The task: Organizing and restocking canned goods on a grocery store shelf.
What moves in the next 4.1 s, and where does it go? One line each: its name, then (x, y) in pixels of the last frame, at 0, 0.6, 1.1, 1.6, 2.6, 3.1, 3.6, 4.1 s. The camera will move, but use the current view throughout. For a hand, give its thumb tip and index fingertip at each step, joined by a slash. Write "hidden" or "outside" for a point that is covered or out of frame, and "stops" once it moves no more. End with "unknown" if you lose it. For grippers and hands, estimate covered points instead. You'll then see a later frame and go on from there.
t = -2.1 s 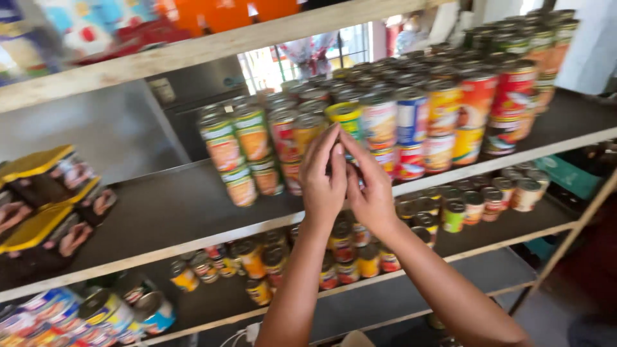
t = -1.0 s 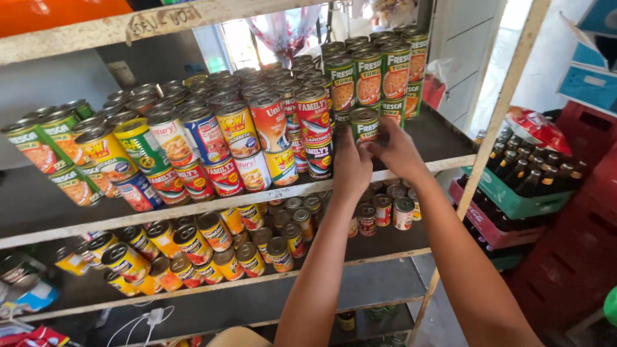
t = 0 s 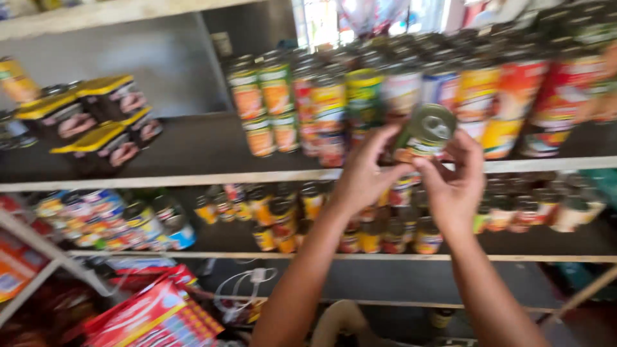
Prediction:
green Fresca tuna can: (424, 136) (266, 145) (267, 145) (272, 149) stops
green Fresca tuna can: hidden hidden hidden hidden (615, 55) outside (576, 77) (265, 134)
left hand: (414, 167)/(401, 122) (278, 166)/(270, 144) (271, 166)/(266, 160) (306, 167)/(306, 146) outside/(608, 63) outside (576, 118)/(537, 79) (267, 153)/(252, 129)
right hand: (419, 163)/(454, 136) (280, 162)/(284, 159) (284, 157)/(286, 156) (324, 176)/(323, 159) (606, 77)/outside (610, 90)/outside (583, 102)/(567, 99) (276, 150)/(284, 130)

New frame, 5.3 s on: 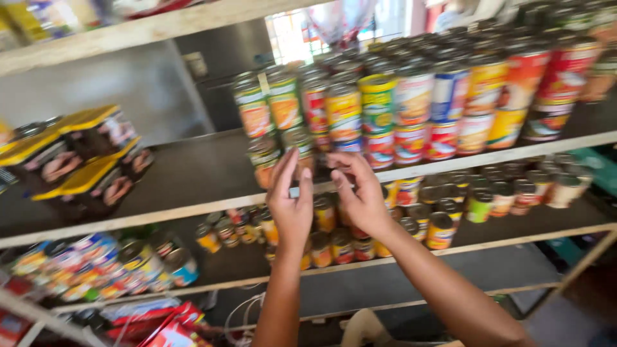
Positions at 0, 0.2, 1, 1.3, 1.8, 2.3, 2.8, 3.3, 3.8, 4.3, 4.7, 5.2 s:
green Fresca tuna can: hidden hidden (603, 87) (566, 92) outside outside (262, 114) (240, 120) (243, 121) (242, 119) (236, 125) (236, 125)
left hand: (305, 170)/(296, 149) (398, 162)/(395, 139) (605, 108)/(607, 82) (556, 118)/(549, 104) outside (616, 170)/(594, 116) (275, 142)/(242, 108) (250, 148)/(237, 130) (252, 148)/(243, 138) (247, 147)/(238, 140) (236, 154)/(213, 138) (479, 135)/(469, 104)
right hand: (335, 174)/(331, 159) (405, 168)/(411, 136) (592, 96)/(609, 69) (575, 91)/(567, 79) outside outside (274, 127)/(269, 92) (249, 142)/(251, 115) (250, 144)/(251, 128) (251, 144)/(255, 124) (260, 145)/(272, 109) (474, 135)/(481, 99)

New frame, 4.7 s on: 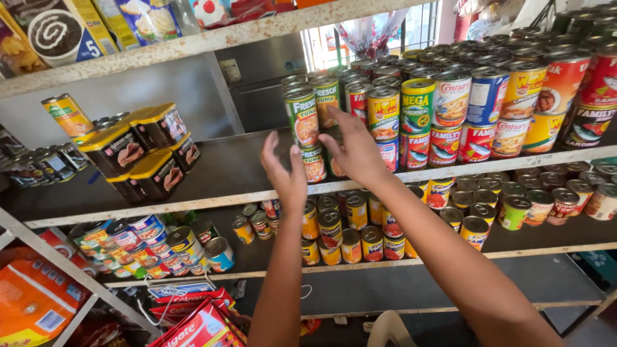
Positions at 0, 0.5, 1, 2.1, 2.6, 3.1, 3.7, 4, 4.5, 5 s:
green Fresca tuna can: hidden hidden outside (616, 123) (360, 112) (335, 109) (314, 118) stops
left hand: (297, 147)/(277, 133) (528, 132)/(519, 103) outside (603, 159)/(583, 127) (356, 143)/(338, 123) (334, 148)/(327, 126) (345, 157)/(339, 133) (439, 151)/(437, 125) outside (600, 120)/(562, 92)
right hand: (321, 139)/(334, 108) (523, 132)/(531, 99) outside (592, 155)/(592, 137) (361, 136)/(372, 114) (340, 128)/(349, 108) (356, 142)/(359, 120) (445, 147)/(444, 134) outside (559, 106)/(554, 93)

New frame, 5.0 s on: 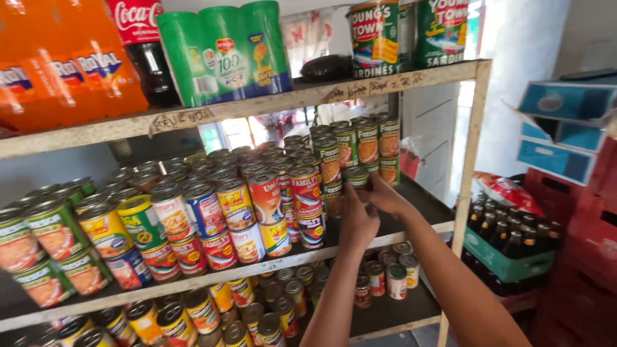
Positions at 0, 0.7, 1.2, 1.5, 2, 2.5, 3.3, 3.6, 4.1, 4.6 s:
green Fresca tuna can: (357, 183) (338, 220) (60, 276) (3, 252) (70, 231) (81, 226) (66, 237) stops
green Fresca tuna can: (328, 161) (328, 161) hidden hidden hidden hidden hidden hidden (309, 163) (339, 154)
left hand: (372, 208)/(344, 183) (342, 243)/(320, 202) (52, 301)/(11, 263) (0, 275)/outside (60, 246)/(53, 227) (80, 249)/(81, 227) (153, 266)/(167, 243) (294, 252)/(301, 228) (341, 203)/(311, 183) (343, 208)/(327, 180)
right hand: (355, 192)/(356, 179) (337, 238)/(340, 206) (64, 297)/(82, 283) outside (58, 252)/(71, 241) (53, 256)/(60, 242) (157, 278)/(164, 247) (305, 252)/(310, 229) (325, 182)/(321, 174) (340, 172)/(343, 163)

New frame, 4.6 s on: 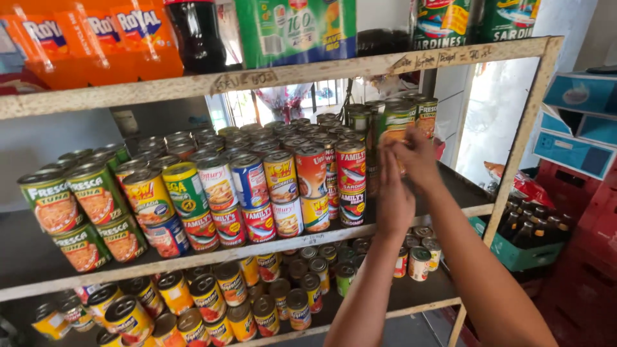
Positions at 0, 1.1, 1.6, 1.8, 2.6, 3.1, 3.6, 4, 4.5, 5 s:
green Fresca tuna can: (396, 123) outside (72, 167) (68, 167) (18, 171) stops
green Fresca tuna can: hidden hidden hidden hidden hidden hidden (357, 169) (370, 161) (413, 182) (98, 232)
left hand: (399, 179)/(383, 150) outside (82, 180)/(91, 167) (82, 178)/(94, 166) (25, 217)/(36, 196) (336, 215)/(337, 187) (375, 181)/(351, 164) (365, 185)/(356, 159) (394, 226)/(377, 186) (100, 261)/(69, 216)
right hand: (391, 143)/(392, 135) outside/(5, 205) (42, 191)/(67, 177) (38, 196)/(68, 174) outside (349, 206)/(345, 198) (374, 170)/(374, 161) (361, 168)/(371, 152) (392, 190)/(432, 180) (97, 259)/(132, 228)

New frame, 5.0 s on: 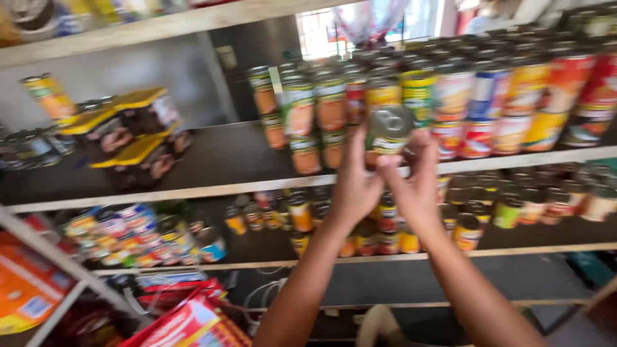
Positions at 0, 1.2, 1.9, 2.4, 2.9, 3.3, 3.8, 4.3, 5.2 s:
green Fresca tuna can: (388, 135) (262, 137) stops
green Fresca tuna can: outside outside outside outside outside outside (524, 147) (247, 145) (254, 98)
left hand: (393, 160)/(367, 119) (257, 137)/(245, 117) (597, 175)/(596, 146) outside outside outside (518, 192)/(481, 153) (265, 174)/(236, 147) (258, 128)/(250, 108)
right hand: (384, 160)/(410, 134) (262, 170)/(252, 144) (603, 173)/(600, 149) outside outside outside (534, 169)/(513, 146) (266, 166)/(279, 158) (241, 146)/(249, 123)

